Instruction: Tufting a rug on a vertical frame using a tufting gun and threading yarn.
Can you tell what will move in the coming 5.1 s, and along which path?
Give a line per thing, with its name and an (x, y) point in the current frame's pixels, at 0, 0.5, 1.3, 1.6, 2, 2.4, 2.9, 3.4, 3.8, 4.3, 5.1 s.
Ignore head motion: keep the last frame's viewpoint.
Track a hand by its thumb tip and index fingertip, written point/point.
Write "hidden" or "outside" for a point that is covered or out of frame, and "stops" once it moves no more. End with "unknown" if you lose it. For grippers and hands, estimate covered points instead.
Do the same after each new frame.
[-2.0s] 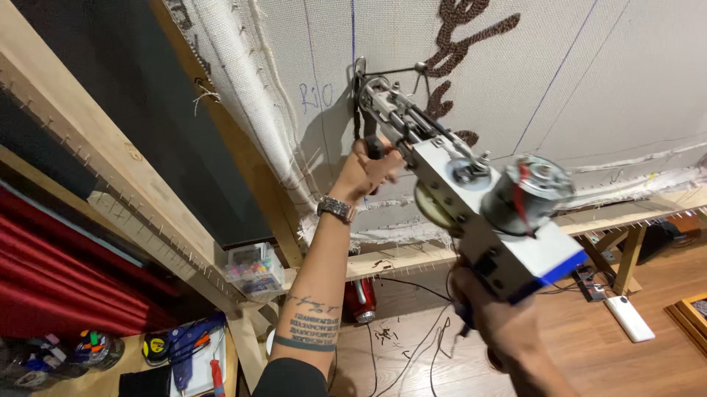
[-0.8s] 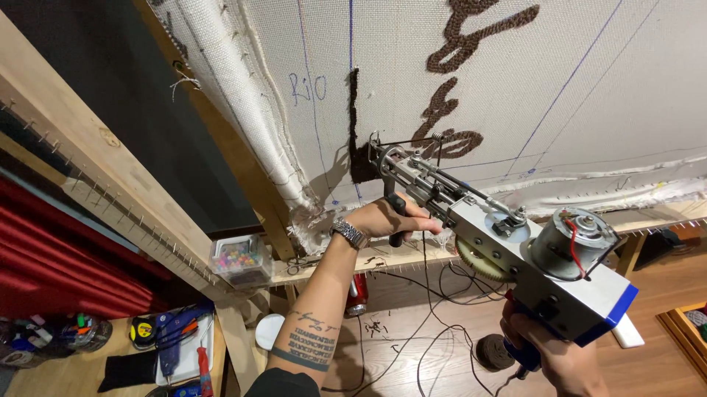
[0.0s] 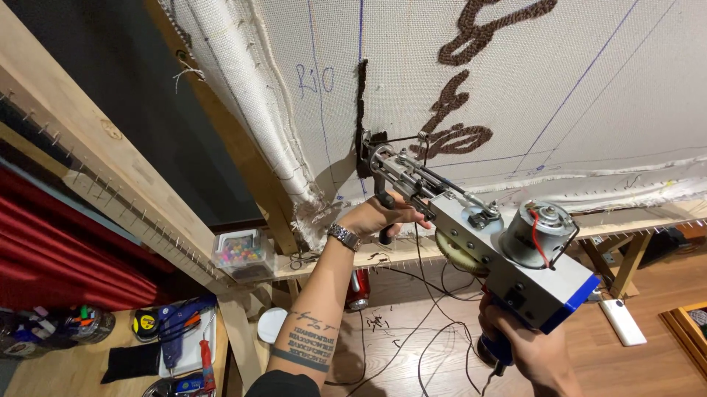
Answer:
silver and blue tufting gun: (482, 236) (440, 242) (400, 246) (403, 238) (404, 228) (397, 238) (395, 236) (396, 231) (394, 231) (392, 230) (451, 275)
left hand: (420, 216)/(407, 223) (389, 197)/(372, 192) (327, 177)/(315, 157) (331, 175)/(318, 154) (327, 174)/(319, 157) (323, 174)/(317, 160) (321, 162)/(315, 146) (318, 157)/(312, 142) (318, 157)/(308, 135) (316, 145)/(305, 122) (392, 227)/(405, 213)
right hand: (488, 310)/(489, 298) (447, 315)/(463, 286) (388, 321)/(391, 308) (387, 319)/(390, 308) (388, 319)/(395, 301) (376, 319)/(383, 309) (373, 309)/(381, 295) (366, 310)/(376, 302) (376, 304)/(378, 295) (370, 307)/(369, 291) (434, 354)/(444, 348)

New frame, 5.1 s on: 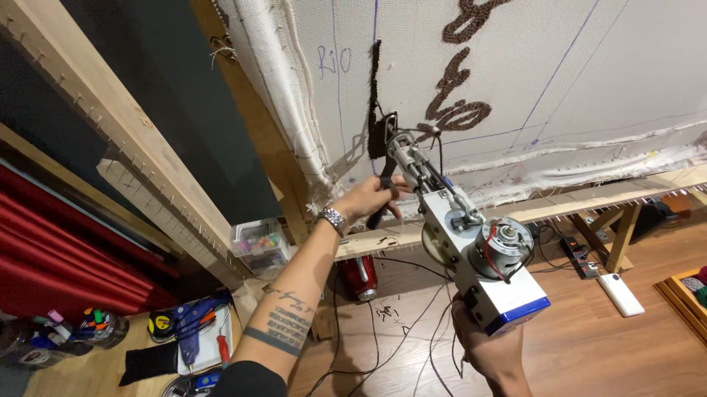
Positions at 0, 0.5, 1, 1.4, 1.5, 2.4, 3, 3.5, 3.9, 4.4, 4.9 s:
silver and blue tufting gun: (464, 234) (480, 252) (525, 256) (533, 246) (502, 238) (413, 238) (413, 220) (468, 195) (493, 201) (510, 205) (494, 195)
dark brown yarn strand: hidden (429, 252) (458, 253) (454, 274) (447, 290) (560, 178) (436, 291) (420, 258) (402, 250) (411, 234) (413, 225)
left hand: (406, 196)/(416, 184) (429, 223)/(421, 230) (449, 224)/(443, 239) (451, 213)/(450, 225) (432, 206)/(435, 210) (363, 229)/(369, 227) (362, 219)/(356, 226) (395, 195)/(399, 203) (422, 208)/(423, 208) (437, 194)/(440, 202) (433, 196)/(429, 196)
right hand: (455, 306)/(463, 300) (485, 326)/(488, 305) (558, 333)/(542, 304) (460, 300)/(463, 293) (519, 317)/(529, 322) (584, 135)/(574, 131) (517, 267)/(486, 243) (497, 243)/(495, 239) (515, 244)/(525, 247) (514, 256)/(522, 254) (490, 251)/(500, 258)

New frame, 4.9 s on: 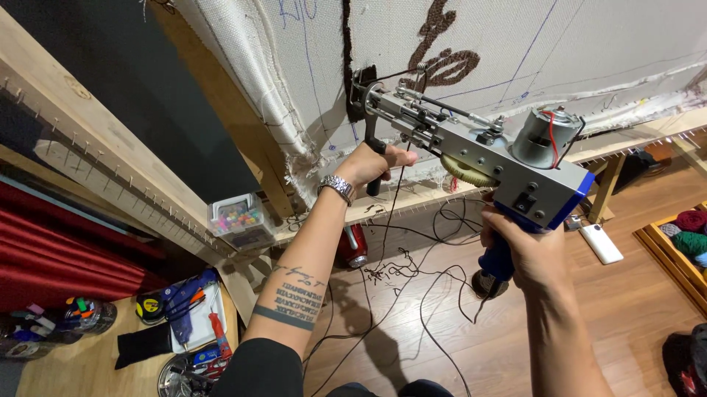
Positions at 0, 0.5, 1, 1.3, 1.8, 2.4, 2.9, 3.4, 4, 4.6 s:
silver and blue tufting gun: (484, 152) (458, 155) (415, 165) (412, 160) (426, 164) (491, 182) (500, 180) (490, 179) (468, 172) (431, 158)
dark brown yarn strand: (398, 190) (393, 174) (380, 212) (377, 208) (398, 210) (408, 191) (428, 195) (418, 190) (396, 189) (392, 199)
left hand: (418, 157)/(414, 158) (395, 141)/(389, 144) (340, 126)/(329, 139) (341, 121)/(331, 135) (348, 130)/(351, 136) (423, 151)/(425, 161) (351, 91)/(363, 95) (383, 165)/(384, 139) (412, 155)/(395, 161) (382, 137)/(367, 136)
right hand: (479, 213)/(491, 220) (450, 212)/(465, 209) (408, 223)/(416, 226) (406, 227)/(410, 219) (420, 231)/(431, 232) (488, 253)/(493, 249) (492, 252)/(496, 238) (487, 254)/(493, 236) (464, 240)/(469, 232) (430, 233)/(436, 224)

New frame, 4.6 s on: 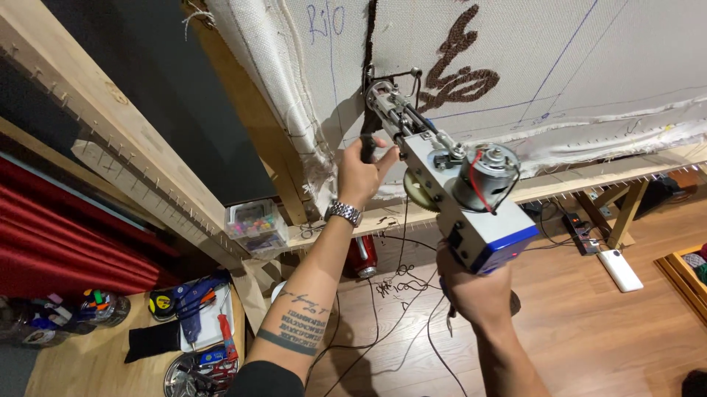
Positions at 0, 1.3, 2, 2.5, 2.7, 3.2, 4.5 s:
silver and blue tufting gun: (446, 176) (504, 198) (531, 195) (526, 195) (522, 199) (518, 198) (501, 187)
dark brown yarn strand: (405, 215) (426, 210) (456, 208) (444, 207) (442, 209) (440, 208) (415, 203)
left hand: (398, 154)/(383, 151) (435, 174)/(437, 176) (384, 96)/(368, 85) (390, 101)/(371, 86) (382, 82)/(375, 75) (390, 112)/(370, 104) (437, 168)/(425, 181)
right hand: (442, 252)/(449, 243) (494, 276)/(499, 255) (518, 275)/(528, 257) (515, 274)/(519, 252) (513, 278)/(529, 257) (508, 274)/(516, 253) (498, 268)/(499, 240)

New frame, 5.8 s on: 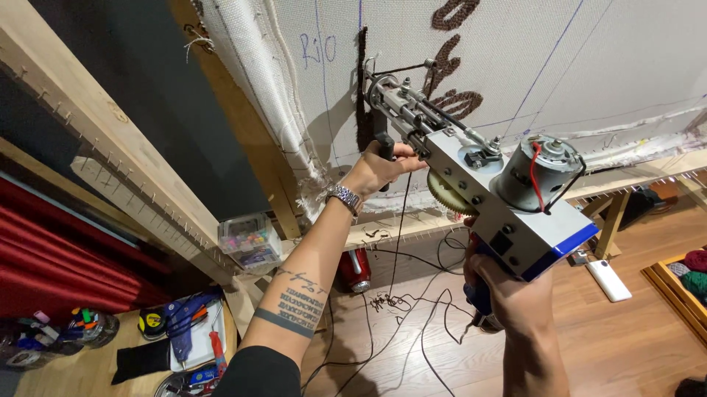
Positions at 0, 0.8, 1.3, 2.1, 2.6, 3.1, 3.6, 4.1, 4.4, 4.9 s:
silver and blue tufting gun: (475, 174) (449, 165) (432, 166) (458, 171) (525, 195) (505, 207) (468, 197) (453, 192) (425, 192) (424, 187)
dark brown yarn strand: (405, 198) (395, 188) (391, 216) (387, 184) (423, 214) (411, 226) (401, 229) (401, 219) (389, 232) (391, 244)
left hand: (421, 163)/(419, 157) (391, 144)/(391, 141) (351, 125)/(339, 125) (391, 143)/(388, 132) (441, 181)/(440, 185) (426, 195)/(429, 194) (419, 204)/(418, 194) (410, 187)/(404, 179) (377, 165)/(368, 176) (368, 150)/(359, 173)
right hand: (473, 256)/(471, 230) (444, 250)/(448, 231) (415, 248)/(427, 227) (445, 254)/(449, 229) (515, 286)/(513, 245) (502, 285)/(515, 254) (473, 283)/(480, 271) (448, 268)/(456, 268) (427, 263)/(430, 268) (421, 254)/(420, 262)

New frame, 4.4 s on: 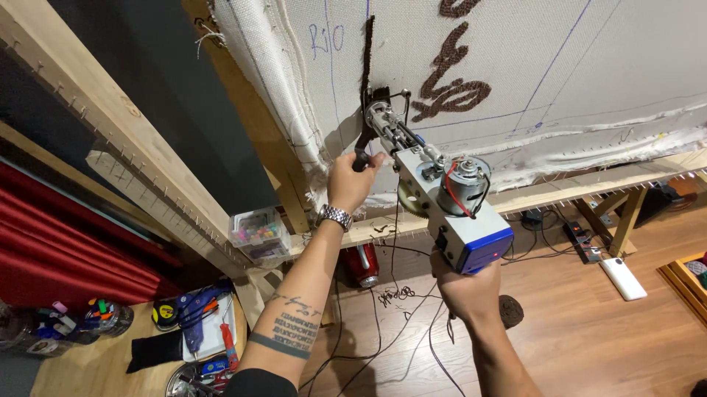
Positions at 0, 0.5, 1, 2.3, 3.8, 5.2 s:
silver and blue tufting gun: (433, 185) (432, 180) (432, 176) (431, 176) (520, 213) (524, 204)
dark brown yarn strand: (397, 226) (398, 238) (396, 234) (404, 235) (450, 218) (456, 213)
left hand: (385, 159)/(376, 170) (376, 144)/(366, 167) (376, 140)/(366, 162) (377, 123)/(355, 155) (405, 150)/(394, 133) (382, 127)/(381, 127)
right hand: (434, 256)/(438, 262) (428, 247)/(427, 255) (425, 248)/(423, 258) (416, 248)/(424, 239) (512, 281)/(521, 261) (515, 268)/(520, 251)

